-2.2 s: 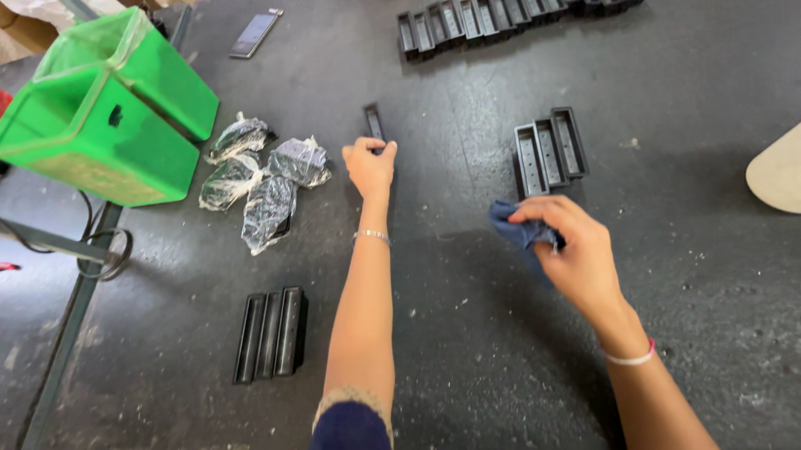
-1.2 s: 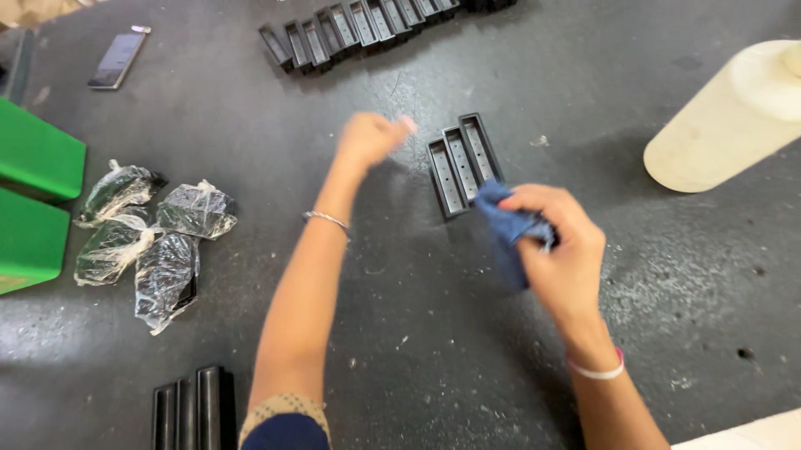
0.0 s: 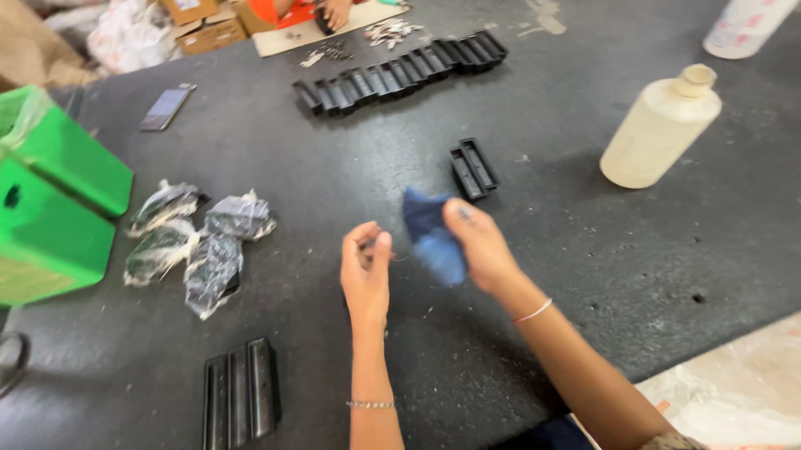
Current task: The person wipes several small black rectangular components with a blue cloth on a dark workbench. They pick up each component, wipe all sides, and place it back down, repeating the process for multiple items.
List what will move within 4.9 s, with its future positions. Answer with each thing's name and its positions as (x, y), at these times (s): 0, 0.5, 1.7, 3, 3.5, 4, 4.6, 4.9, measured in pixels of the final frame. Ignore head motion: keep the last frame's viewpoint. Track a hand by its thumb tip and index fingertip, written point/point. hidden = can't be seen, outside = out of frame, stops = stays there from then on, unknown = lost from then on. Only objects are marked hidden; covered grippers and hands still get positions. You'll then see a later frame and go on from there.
blue cloth: (433, 235) (518, 178) (745, 55) (543, 146) (423, 250) (430, 247) (393, 241) (373, 260)
black rectangular component: (365, 256) (354, 276) hidden (354, 281) (351, 258) (357, 256) (396, 280) (383, 273)
off-white plastic bottle: (660, 129) (660, 129) (685, 119) (564, 164) stops
left hand: (385, 242)/(369, 229) (407, 250)/(395, 231) unknown
right hand: (452, 207)/(434, 214) (535, 165)/(532, 164) (741, 28)/(743, 37) (551, 96)/(540, 111) (430, 204)/(391, 227) (423, 222)/(404, 219) (407, 250)/(392, 222) (397, 267)/(374, 247)

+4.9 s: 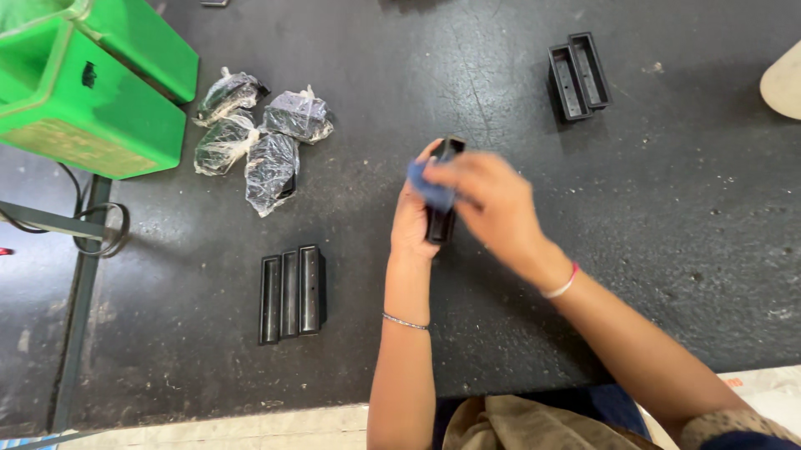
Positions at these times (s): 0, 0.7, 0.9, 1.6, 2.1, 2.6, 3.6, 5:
blue cloth: (432, 186) (438, 191) (463, 173) (471, 194) (490, 171) (450, 192) (422, 237) (437, 211)
black rectangular component: (442, 200) (445, 194) (461, 207) (406, 184) (409, 187) (439, 188) (374, 179) (413, 177)
left hand: (427, 164)/(437, 142) (432, 169)/(444, 142) (448, 168)/(460, 144) (388, 162)/(413, 162) (395, 167)/(414, 158) (419, 163)/(434, 147) (344, 180)/(347, 160) (389, 163)/(400, 142)
right hand: (458, 197)/(434, 172) (466, 198)/(437, 176) (497, 184)/(465, 155) (487, 196)/(460, 177) (485, 166)/(480, 147) (489, 199)/(453, 175) (437, 239)/(418, 211) (463, 214)/(441, 193)

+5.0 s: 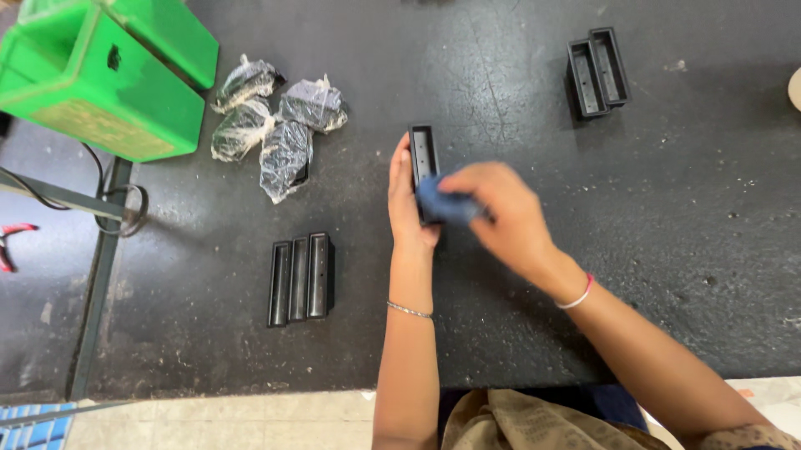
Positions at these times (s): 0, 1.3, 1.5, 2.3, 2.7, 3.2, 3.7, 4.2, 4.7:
blue cloth: (447, 202) (528, 137) (524, 153) (495, 168) (474, 174) (450, 248) (501, 171) (511, 165) (514, 161)
black rectangular component: (424, 169) (488, 184) (490, 186) (422, 178) (466, 202) (421, 176) (417, 179) (427, 181) (434, 182)
left hand: (401, 154)/(413, 133) (476, 157)/(483, 141) (477, 157)/(484, 142) (400, 149)/(409, 134) (456, 159)/(462, 145) (401, 151)/(415, 133) (403, 162)/(422, 148) (414, 158)/(428, 139) (415, 151)/(434, 134)
right hand: (472, 207)/(452, 185) (518, 143)/(531, 122) (517, 142)/(528, 126) (486, 168)/(495, 142) (496, 185)/(474, 153) (489, 243)/(440, 242) (493, 167)/(489, 147) (501, 158)/(499, 135) (505, 153)/(506, 131)

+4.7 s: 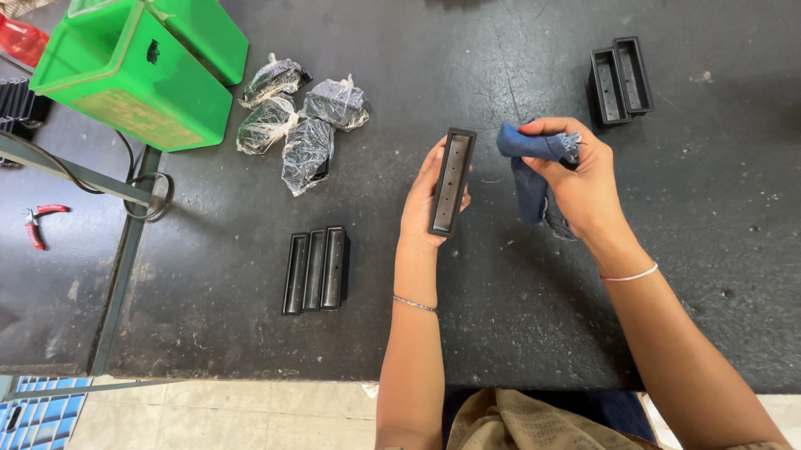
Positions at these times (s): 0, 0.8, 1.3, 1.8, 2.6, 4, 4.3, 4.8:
blue cloth: (533, 162) (534, 163) (535, 161) (528, 169) (478, 186) (514, 177) (512, 176) (517, 172)
black rectangular component: (452, 181) (456, 183) (451, 179) (450, 173) (450, 175) (438, 169) (442, 170) (432, 169)
left hand: (436, 150)/(455, 135) (438, 148)/(456, 136) (433, 152)/(447, 141) (433, 153)/(458, 147) (437, 150)/(449, 131) (415, 152)/(422, 130) (418, 153)/(420, 131) (406, 152)/(433, 143)
right hand: (525, 154)/(526, 133) (525, 154)/(526, 131) (526, 154)/(527, 131) (526, 155)/(532, 123) (474, 194)/(480, 180) (512, 173)/(508, 155) (513, 172)/(505, 153) (517, 167)/(514, 151)

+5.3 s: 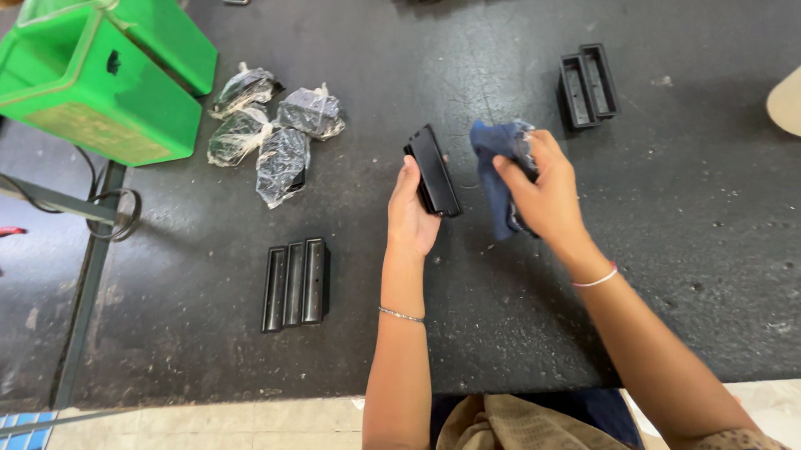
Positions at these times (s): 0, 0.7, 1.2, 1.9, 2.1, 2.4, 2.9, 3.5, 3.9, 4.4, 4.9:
blue cloth: (499, 169) (454, 183) (438, 207) (489, 182) (487, 183) (484, 184) (488, 183) (475, 181) (449, 205) (471, 190) (466, 187)
black rectangular component: (433, 171) (441, 162) (399, 165) (411, 176) (412, 180) (410, 181) (410, 183) (449, 199) (455, 191) (464, 203) (461, 201)
left hand: (406, 159)/(431, 147) (421, 158)/(445, 147) (370, 163)/(391, 143) (376, 156)/(418, 143) (385, 155)/(422, 139) (389, 156)/(424, 137) (397, 159)/(431, 137) (433, 161)/(452, 154) (441, 160)/(450, 165) (452, 160)/(461, 167) (446, 161)/(455, 163)
right hand: (500, 160)/(498, 141) (467, 204)/(455, 163) (457, 226)/(432, 189) (490, 179)/(479, 153) (487, 179)/(476, 153) (483, 179)/(474, 152) (486, 179)/(477, 152) (467, 190)/(467, 151) (466, 214)/(444, 185) (483, 197)/(465, 167) (478, 198)/(462, 166)

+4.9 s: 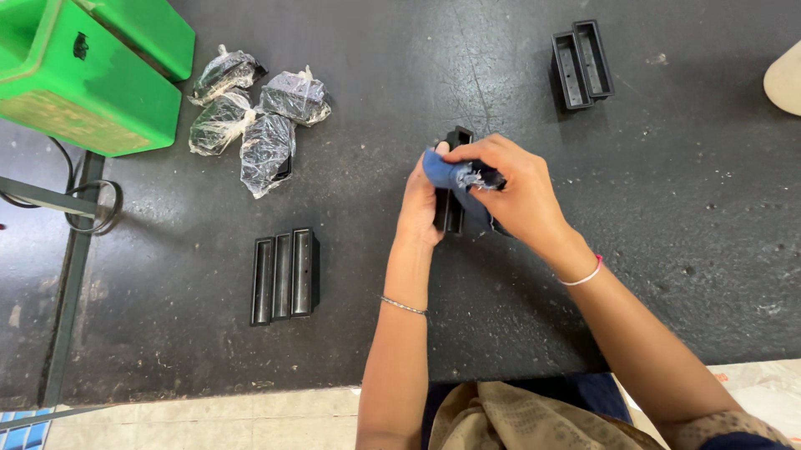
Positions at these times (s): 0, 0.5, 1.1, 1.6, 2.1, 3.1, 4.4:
blue cloth: (456, 174) (450, 176) (530, 126) (527, 125) (530, 123) (532, 125) (595, 96)
black rectangular component: (452, 188) (450, 184) (450, 185) (443, 184) (434, 181) (425, 163) (366, 152)
left hand: (435, 146)/(445, 149) (434, 145)/(443, 153) (442, 149)/(478, 150) (434, 147)/(471, 146) (429, 154)/(462, 145) (393, 152)/(420, 149) (379, 166)/(346, 164)
right hand: (469, 185)/(451, 152) (466, 189)/(448, 156) (536, 133)/(541, 92) (526, 123)/(539, 91) (525, 119)/(540, 88) (525, 121)/(542, 88) (588, 84)/(620, 52)

